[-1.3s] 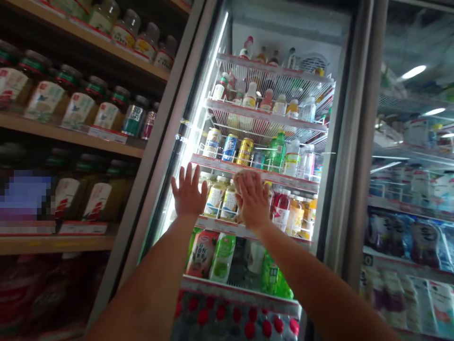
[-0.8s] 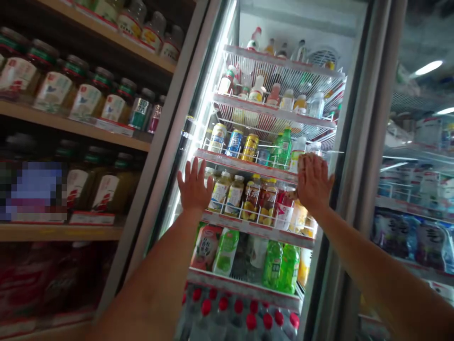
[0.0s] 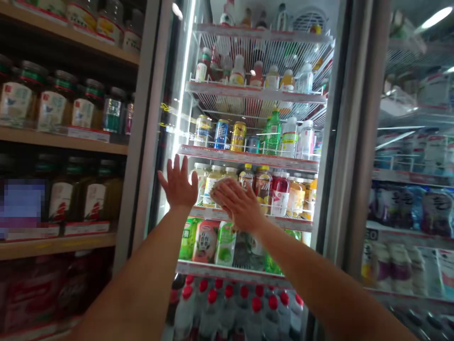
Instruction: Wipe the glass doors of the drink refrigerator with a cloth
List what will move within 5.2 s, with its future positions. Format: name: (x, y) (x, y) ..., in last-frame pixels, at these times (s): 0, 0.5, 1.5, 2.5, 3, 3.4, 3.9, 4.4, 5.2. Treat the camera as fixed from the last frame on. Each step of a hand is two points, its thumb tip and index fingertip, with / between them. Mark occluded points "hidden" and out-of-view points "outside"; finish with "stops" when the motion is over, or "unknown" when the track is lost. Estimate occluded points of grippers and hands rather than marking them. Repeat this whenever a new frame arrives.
beige cleaning cloth: (223, 192) (265, 184) (220, 199) (240, 195) (275, 177) (230, 187) stops
right hand: (226, 206)/(216, 190) (257, 192)/(261, 172) (222, 211)/(212, 197) (241, 209)/(230, 196) (266, 183)/(267, 164) (225, 200)/(222, 181) (225, 203)/(221, 183) stops

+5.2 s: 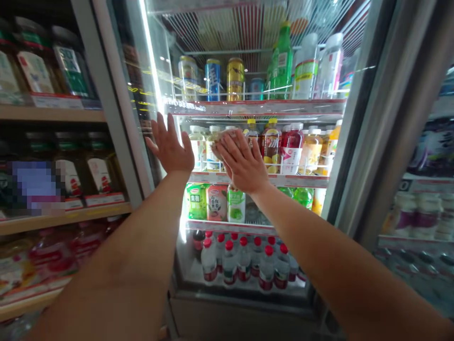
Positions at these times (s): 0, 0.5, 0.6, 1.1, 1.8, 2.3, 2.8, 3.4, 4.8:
beige cleaning cloth: (228, 144) (227, 146) (243, 120) (254, 99) (322, 69) (279, 69) (225, 97) (304, 91) (328, 107)
right hand: (226, 166)/(215, 143) (233, 159)/(215, 145) (245, 136)/(232, 116) (241, 119)/(239, 93) (308, 87)/(308, 60) (265, 90)/(267, 56) (221, 123)/(209, 97) (294, 109)/(289, 85) (316, 116)/(322, 91)

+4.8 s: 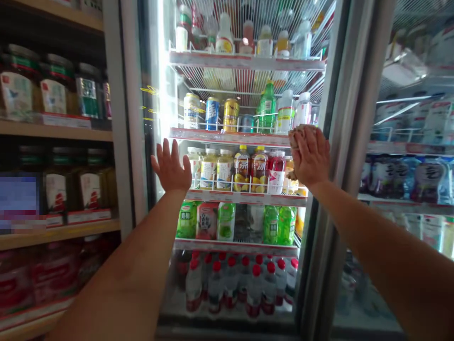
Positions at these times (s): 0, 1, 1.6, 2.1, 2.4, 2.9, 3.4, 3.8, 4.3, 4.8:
beige cleaning cloth: (301, 144) (285, 162) (274, 156) (242, 195) (288, 159) (277, 183) (250, 206) (294, 159) (252, 154) (227, 180)
left hand: (186, 158)/(174, 141) (213, 189)/(205, 171) stops
right hand: (293, 150)/(296, 133) (280, 174)/(275, 156) (271, 171)/(263, 154) (245, 212)/(233, 198) (282, 173)/(278, 154) (276, 191)/(268, 177) (253, 218)/(241, 206) (282, 169)/(282, 151) (251, 169)/(241, 153) (227, 197)/(217, 180)

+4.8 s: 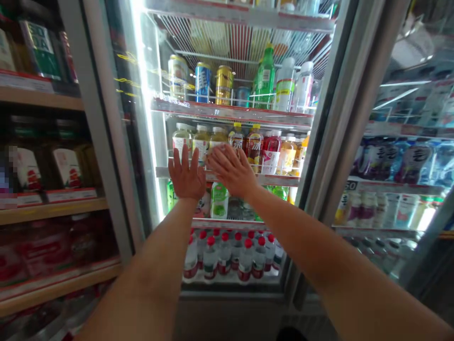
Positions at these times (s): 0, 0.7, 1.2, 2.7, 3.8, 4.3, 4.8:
beige cleaning cloth: (219, 158) (269, 153) (231, 170) (276, 155) (264, 147) (243, 152) (241, 141)
right hand: (219, 175)/(209, 157) (261, 168)/(257, 148) (232, 183)/(219, 169) (266, 166)/(265, 148) (254, 155)/(258, 134) (248, 165)/(236, 152) (235, 154)/(233, 134)

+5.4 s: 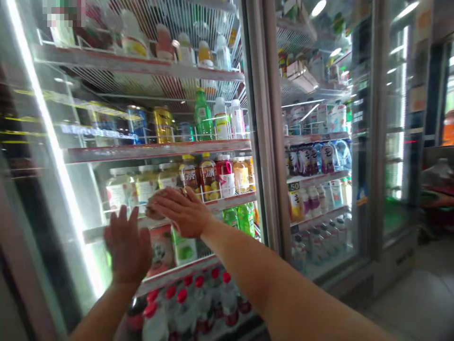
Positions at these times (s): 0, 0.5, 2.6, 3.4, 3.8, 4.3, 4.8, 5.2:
beige cleaning cloth: (163, 206) (171, 200) (111, 172) (100, 180) (167, 190) (187, 216) (97, 214) (208, 215)
left hand: (153, 230)/(139, 207) (188, 212)/(167, 196) (159, 177)/(138, 158) (141, 180)/(126, 163) (196, 203)/(185, 184) (204, 232)/(209, 213) (142, 213)/(120, 197) (226, 233)/(229, 212)
right hand: (172, 217)/(153, 205) (199, 202)/(189, 185) (231, 193)/(226, 179) stops

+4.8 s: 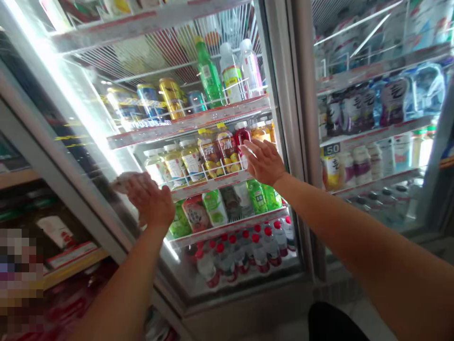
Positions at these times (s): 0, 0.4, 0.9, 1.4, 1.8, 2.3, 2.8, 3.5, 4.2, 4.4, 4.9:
beige cleaning cloth: (133, 189) (226, 187) (135, 160) (225, 211) (159, 155) (230, 218) (133, 152) (140, 159) (221, 182) (221, 192) (114, 159)
left hand: (168, 187)/(147, 174) (245, 202)/(246, 183) (167, 161)/(149, 144) (238, 228)/(243, 213) (195, 165)/(182, 146) (244, 233)/(248, 218) (175, 161)/(155, 141) (176, 171)/(164, 152) (244, 201)/(243, 180) (232, 211)/(238, 195) (157, 159)/(130, 141)

